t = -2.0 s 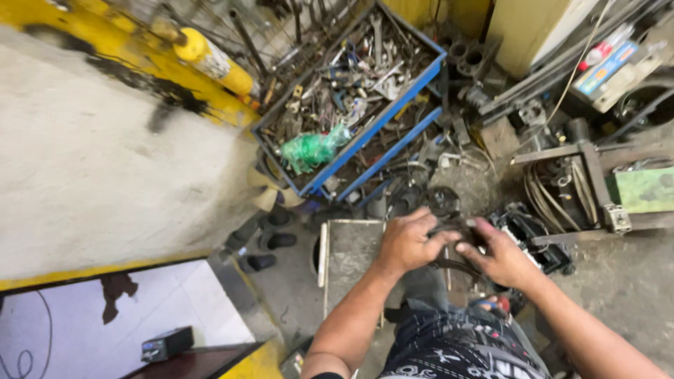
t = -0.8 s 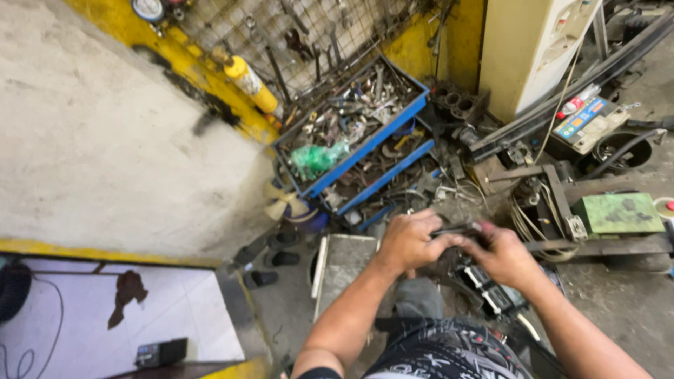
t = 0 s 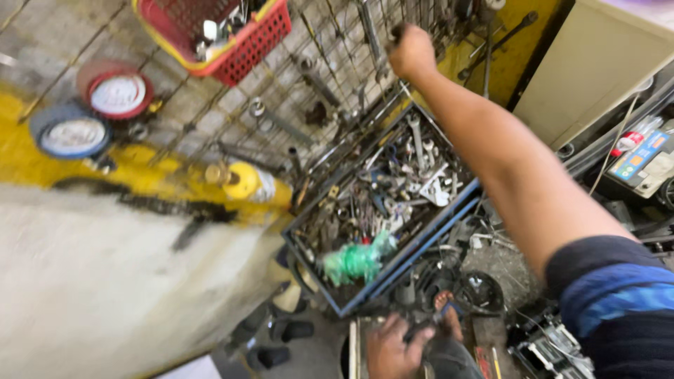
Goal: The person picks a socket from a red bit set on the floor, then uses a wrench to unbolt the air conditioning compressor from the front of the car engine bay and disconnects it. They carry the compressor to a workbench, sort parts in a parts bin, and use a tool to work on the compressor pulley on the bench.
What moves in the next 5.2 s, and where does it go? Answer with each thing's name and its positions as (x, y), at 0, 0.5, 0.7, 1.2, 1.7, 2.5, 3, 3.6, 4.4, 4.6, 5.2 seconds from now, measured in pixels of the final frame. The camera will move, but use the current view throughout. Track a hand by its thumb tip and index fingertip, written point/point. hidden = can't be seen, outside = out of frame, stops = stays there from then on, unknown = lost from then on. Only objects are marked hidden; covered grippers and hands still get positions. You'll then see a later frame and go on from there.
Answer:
black metal gear puller: (419, 326) (412, 319) (413, 310) (434, 316) outside outside outside hidden hidden hidden outside
silver combination wrench: (370, 34) (371, 23) (370, 29) (465, 218) outside outside outside hidden hidden hidden outside
left hand: (430, 332)/(418, 325) (421, 321)/(413, 309) (428, 312)/(413, 307) (453, 318)/(432, 312) outside outside unknown
right hand: (384, 46)/(392, 37) (369, 40)/(380, 19) (359, 38)/(373, 26) (456, 220)/(462, 219) outside outside outside unknown

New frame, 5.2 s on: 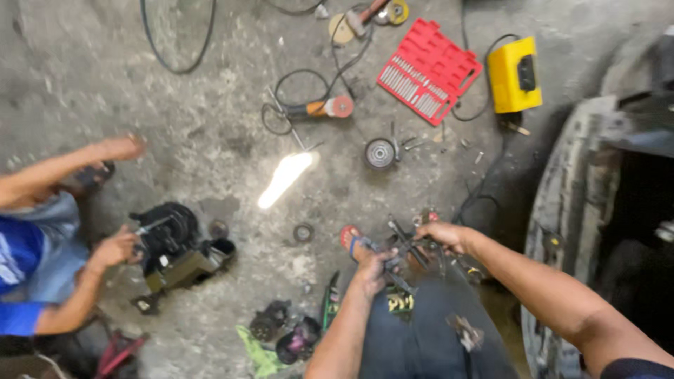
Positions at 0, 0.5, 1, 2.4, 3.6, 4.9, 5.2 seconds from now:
black metal gear puller: (406, 246) (374, 148) (375, 137) (369, 137) (364, 145) stops
silver combination wrench: (453, 248) (401, 147) (403, 143) (402, 141) (390, 136) stops
left hand: (394, 246)/(390, 239) (368, 157)/(367, 139) (370, 146)/(372, 127) (365, 151)/(362, 127) (365, 151)/(368, 135) stops
right hand: (415, 233)/(418, 244) (383, 151)/(377, 135) (379, 145)/(382, 144) (379, 146)/(382, 134) (366, 141)/(370, 134) stops

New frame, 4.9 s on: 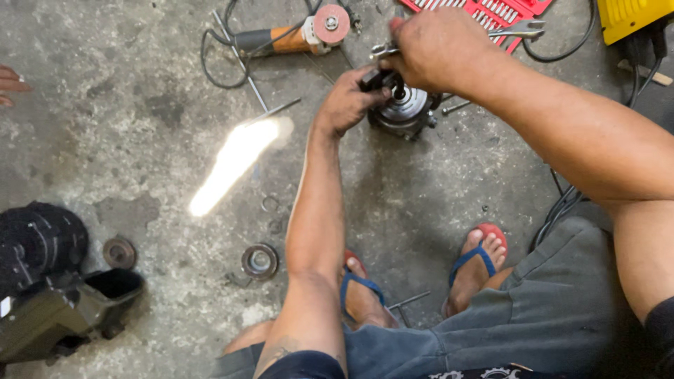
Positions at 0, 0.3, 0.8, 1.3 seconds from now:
silver combination wrench: (458, 39) (445, 46) stops

